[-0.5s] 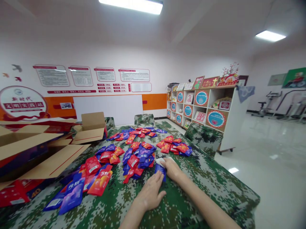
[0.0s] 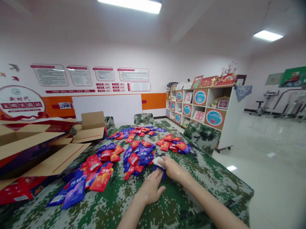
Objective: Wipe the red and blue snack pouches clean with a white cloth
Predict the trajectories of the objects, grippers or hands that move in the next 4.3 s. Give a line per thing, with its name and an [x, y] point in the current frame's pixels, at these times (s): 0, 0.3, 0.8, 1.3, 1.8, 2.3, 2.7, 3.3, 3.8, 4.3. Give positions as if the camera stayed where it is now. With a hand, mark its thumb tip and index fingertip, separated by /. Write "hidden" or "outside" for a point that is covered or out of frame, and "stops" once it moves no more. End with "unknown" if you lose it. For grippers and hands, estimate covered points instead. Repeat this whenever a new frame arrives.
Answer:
white cloth: [158, 162] [160, 160] [162, 156] [163, 155] [162, 156] [162, 156] [162, 156] [162, 156] [162, 157] [168, 151]
blue snack pouch: [161, 172] [161, 172] [161, 167] [161, 164] [121, 146] [110, 142] [109, 145] stops
blue snack pouch: hidden hidden hidden hidden hidden hidden hidden hidden [142, 149] [152, 145]
left hand: [165, 189]/[164, 172] [164, 189]/[164, 172] [168, 180]/[162, 168] [160, 177]/[164, 171] [116, 148]/[122, 142] [107, 141]/[110, 142] [107, 150]/[109, 151] [148, 156]/[146, 144] [142, 155]/[145, 151] [149, 149]/[155, 140]

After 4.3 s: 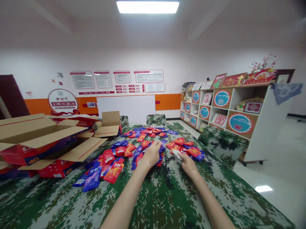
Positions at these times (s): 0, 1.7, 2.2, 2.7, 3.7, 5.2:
white cloth: [177, 155] [174, 161] [173, 174] [176, 168] [182, 158] hidden
blue snack pouch: [160, 147] [172, 174] [174, 169] [172, 173] [170, 173] [168, 166]
left hand: [156, 151]/[163, 142] [173, 200]/[175, 182] [174, 200]/[175, 183] [174, 199]/[176, 182] [175, 168]/[177, 162] [170, 190]/[173, 176]
right hand: [185, 163]/[177, 153] [177, 168]/[171, 162] [175, 183]/[168, 175] unknown

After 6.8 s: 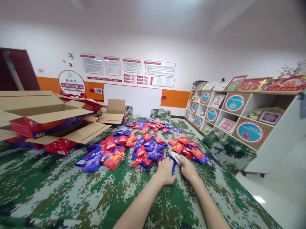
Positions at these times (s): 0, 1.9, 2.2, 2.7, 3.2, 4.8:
blue snack pouch: [173, 165] [127, 131] stops
red snack pouch: hidden hidden hidden hidden [137, 139] [170, 171]
left hand: [177, 177]/[174, 164] [124, 131]/[125, 130] [133, 132]/[135, 130] [147, 154]/[148, 146] [139, 145]/[142, 146] [166, 189]/[174, 179]

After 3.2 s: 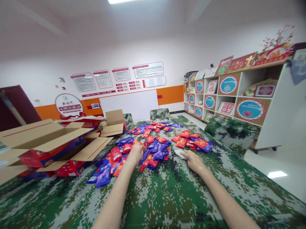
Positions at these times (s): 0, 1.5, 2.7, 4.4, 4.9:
white cloth: [181, 153] hidden hidden [175, 156] [172, 163]
red snack pouch: [139, 144] [174, 166] [174, 168] [174, 166] [173, 164]
left hand: [141, 150]/[145, 150] [175, 185]/[180, 174] [181, 186]/[180, 175] stops

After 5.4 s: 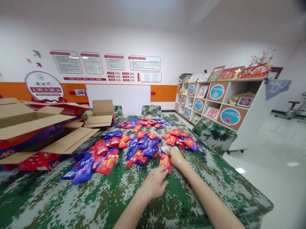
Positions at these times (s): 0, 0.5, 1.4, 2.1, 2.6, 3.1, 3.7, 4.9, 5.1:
white cloth: [168, 155] [172, 150] [170, 153] [168, 151] [171, 154] [167, 161] [168, 161] [168, 165] [174, 154]
red snack pouch: [165, 163] [168, 161] [115, 133] [114, 135] [111, 137] stops
left hand: [168, 182]/[170, 173] [170, 170]/[167, 160] [116, 137]/[116, 133] [115, 137]/[115, 134] [167, 154]/[166, 148] [165, 154]/[164, 155] [160, 152]/[163, 148] [163, 155]/[161, 153] [157, 156]/[156, 147]

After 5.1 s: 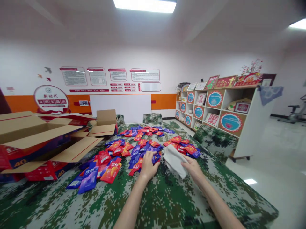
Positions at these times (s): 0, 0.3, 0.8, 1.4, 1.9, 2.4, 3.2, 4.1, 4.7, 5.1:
white cloth: [175, 160] [176, 165] [175, 163] [187, 164] [171, 171] [172, 160] [170, 159] [172, 161] [174, 162] [169, 165]
blue snack pouch: hidden [151, 157] [152, 153] [171, 170] [171, 163] [168, 173] [168, 173] [169, 164] [170, 173] [166, 179]
left hand: [159, 163]/[157, 153] [150, 166]/[154, 158] [148, 152]/[151, 152] [169, 178]/[175, 174] [168, 193]/[173, 186] [167, 192]/[172, 185] [167, 193]/[172, 185] [163, 168]/[169, 166] [173, 189]/[173, 180] [173, 195]/[172, 187]
right hand: [181, 164]/[177, 154] [182, 174]/[174, 167] [182, 172]/[174, 161] [194, 167]/[186, 154] [175, 184]/[165, 174] [175, 164]/[168, 158] [174, 165]/[167, 159] unknown

